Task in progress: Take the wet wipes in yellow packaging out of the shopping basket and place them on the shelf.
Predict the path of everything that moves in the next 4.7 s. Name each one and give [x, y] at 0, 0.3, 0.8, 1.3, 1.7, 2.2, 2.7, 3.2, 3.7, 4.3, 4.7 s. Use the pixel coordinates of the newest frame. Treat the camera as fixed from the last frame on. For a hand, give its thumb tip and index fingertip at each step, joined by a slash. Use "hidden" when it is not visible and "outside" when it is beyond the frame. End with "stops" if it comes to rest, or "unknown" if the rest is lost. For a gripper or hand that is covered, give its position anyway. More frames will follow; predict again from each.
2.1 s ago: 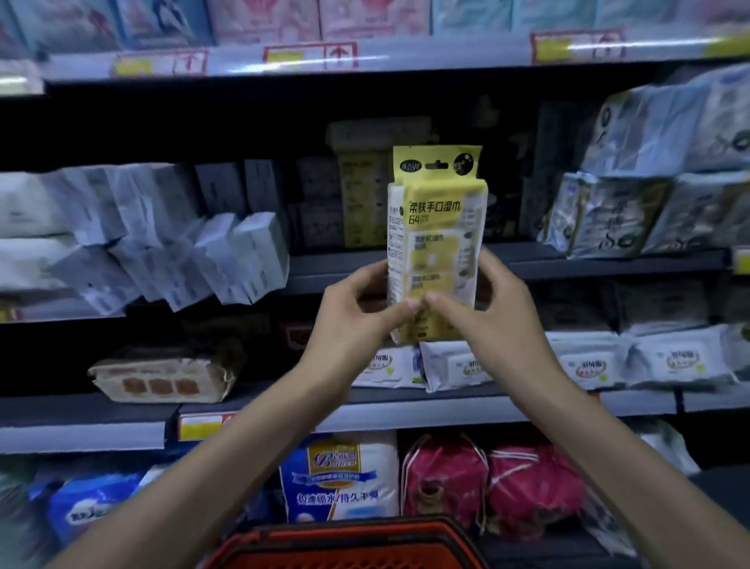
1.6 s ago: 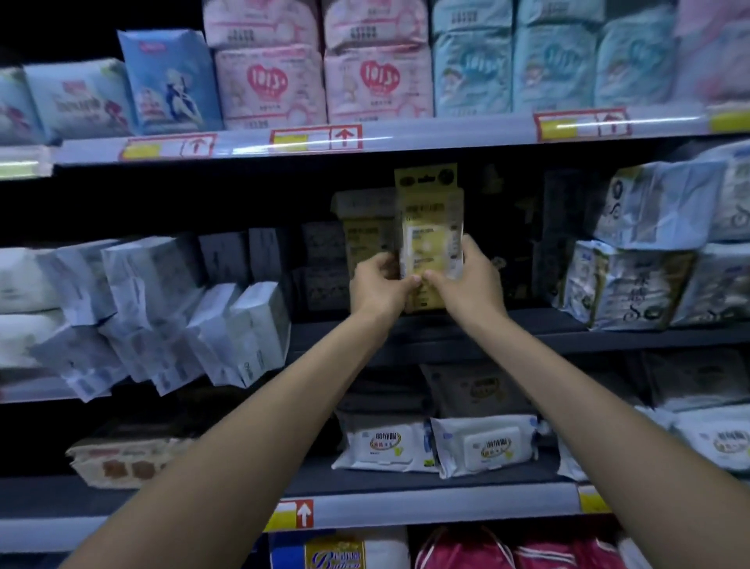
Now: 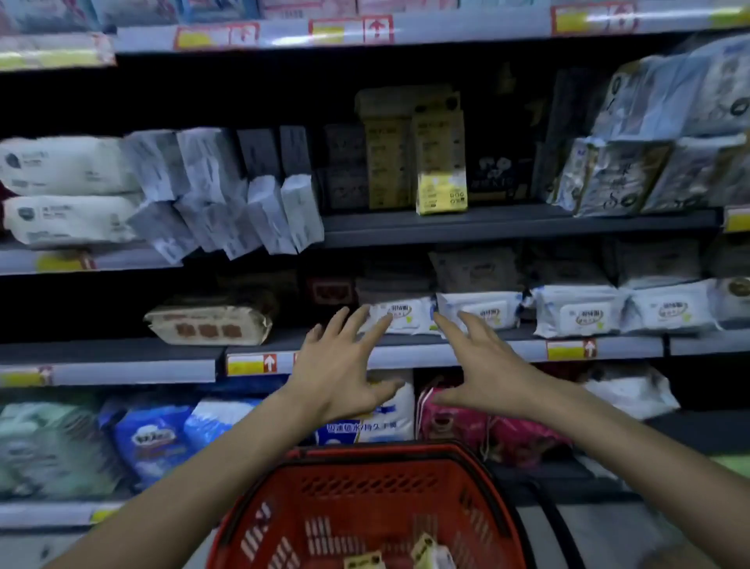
yellow wet wipes pack: [364, 562] [364, 562] [364, 562] [358, 550] [365, 557] [367, 532] [383, 461] [395, 438] [391, 417] [397, 429] [406, 426]
left hand: [405, 376]/[389, 308] [388, 481]/[376, 413] outside/[355, 560] outside outside [362, 551]/[363, 551] [393, 472]/[377, 486] [388, 452]/[373, 468] [381, 424]/[376, 440] [358, 411]/[366, 426] [376, 421]/[377, 428]
right hand: [427, 397]/[436, 307] [415, 511]/[414, 422] outside/[389, 558] outside outside [385, 546]/[389, 545] [393, 485]/[400, 452] [390, 482]/[400, 441] [382, 487]/[407, 401] [416, 445]/[398, 426] [436, 435]/[410, 414]

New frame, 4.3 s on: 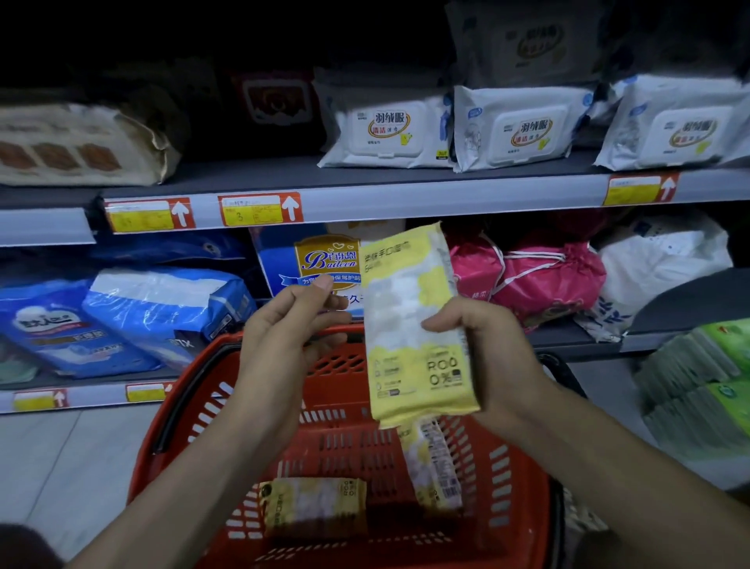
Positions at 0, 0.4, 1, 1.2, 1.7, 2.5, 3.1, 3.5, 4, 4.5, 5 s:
yellow wet wipes pack: [415, 325] [442, 308] [362, 246] [357, 212] [401, 85] outside outside outside outside outside hidden
left hand: [324, 280]/[340, 302] [355, 295]/[357, 307] [394, 294]/[385, 261] [391, 261]/[373, 223] [434, 45]/outside outside outside outside [427, 64]/outside [385, 381]/[371, 298] [397, 491]/[396, 434]
right hand: [423, 330]/[391, 300] [460, 316]/[415, 282] [401, 290]/[413, 191] [410, 254]/[451, 133] [489, 17]/outside outside outside outside [486, 79]/outside [420, 422]/[427, 313] [482, 512]/[454, 478]

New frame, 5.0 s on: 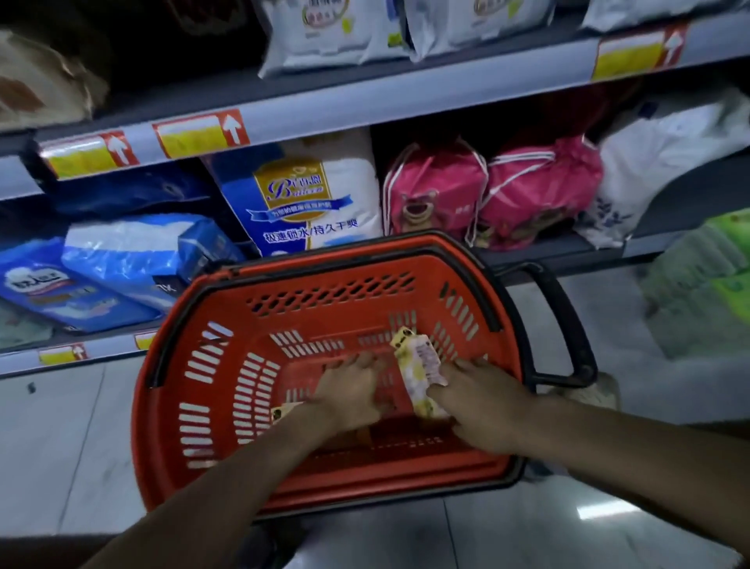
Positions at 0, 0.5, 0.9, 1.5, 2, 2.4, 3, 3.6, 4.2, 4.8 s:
yellow wet wipes pack: [420, 373] [429, 372] [420, 381] [384, 368] [311, 311] [317, 291] [393, 223] [371, 169] outside hidden
left hand: [387, 405]/[386, 356] [400, 364]/[437, 341] [399, 352]/[413, 345] [377, 375]/[358, 361] [296, 291]/[287, 292] [289, 253]/[291, 278] [261, 225]/[316, 252] [329, 231]/[338, 204] outside unknown
right hand: [462, 415]/[437, 389] [458, 411]/[442, 402] [455, 407]/[438, 398] [462, 394]/[422, 363] [368, 370]/[357, 265] [372, 321]/[352, 263] [403, 219]/[380, 211] [397, 175]/[376, 177] outside unknown

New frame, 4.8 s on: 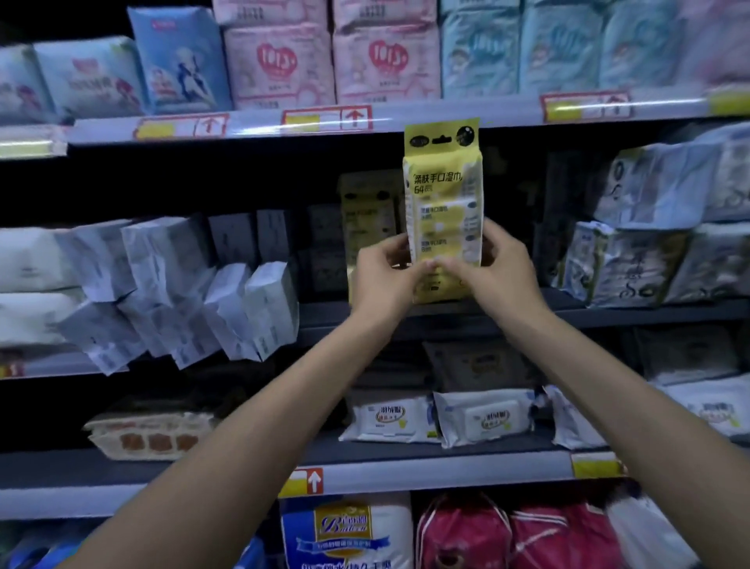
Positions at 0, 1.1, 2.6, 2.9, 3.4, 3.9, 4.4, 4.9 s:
yellow wet wipes pack: [443, 211] [441, 230] stops
left hand: [433, 258]/[423, 239] [411, 364]/[399, 311] outside outside outside outside outside outside
right hand: [433, 255]/[449, 219] [439, 379]/[469, 292] outside outside outside outside outside outside

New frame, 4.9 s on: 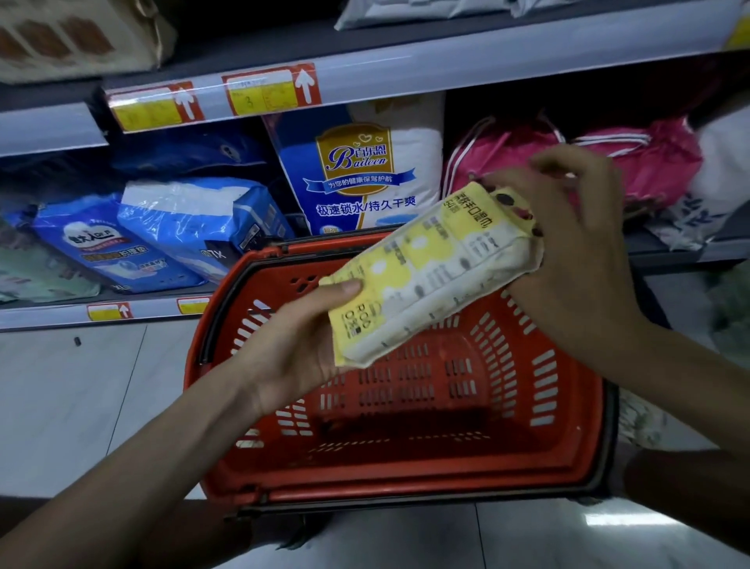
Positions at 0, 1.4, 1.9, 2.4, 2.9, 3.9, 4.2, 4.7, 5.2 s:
yellow wet wipes pack: [431, 273] outside outside outside outside outside stops
left hand: [373, 293]/[393, 280] [497, 111]/[460, 8] unknown
right hand: [498, 253]/[498, 176] [597, 32]/outside unknown

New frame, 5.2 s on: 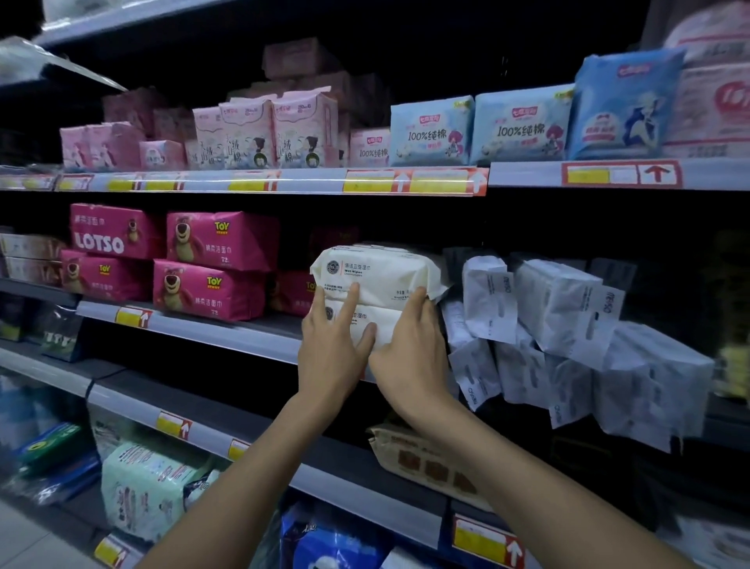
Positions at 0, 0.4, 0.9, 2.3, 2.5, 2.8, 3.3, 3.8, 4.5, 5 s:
bunch of grey-white tissue packs: [568, 346] [568, 346] [568, 346] [557, 332] [544, 327] [532, 320] [546, 332] [528, 321] [536, 326] [526, 327]
left hand: [373, 325]/[353, 282] [367, 334]/[356, 282] [435, 392]/[399, 324] [569, 378]/[474, 331] [553, 365]/[468, 324] [542, 356]/[460, 323] [561, 379]/[476, 336] [543, 369]/[456, 332] [664, 357]/[640, 351] [630, 338]/[604, 334]
right hand: [379, 328]/[425, 283] [358, 331]/[421, 297] [459, 366]/[449, 327] [592, 371]/[642, 326] [572, 358]/[621, 321] [557, 347]/[602, 320] [610, 369]/[669, 338] [578, 349]/[604, 354] [664, 315]/[649, 298] [623, 314]/[621, 323]

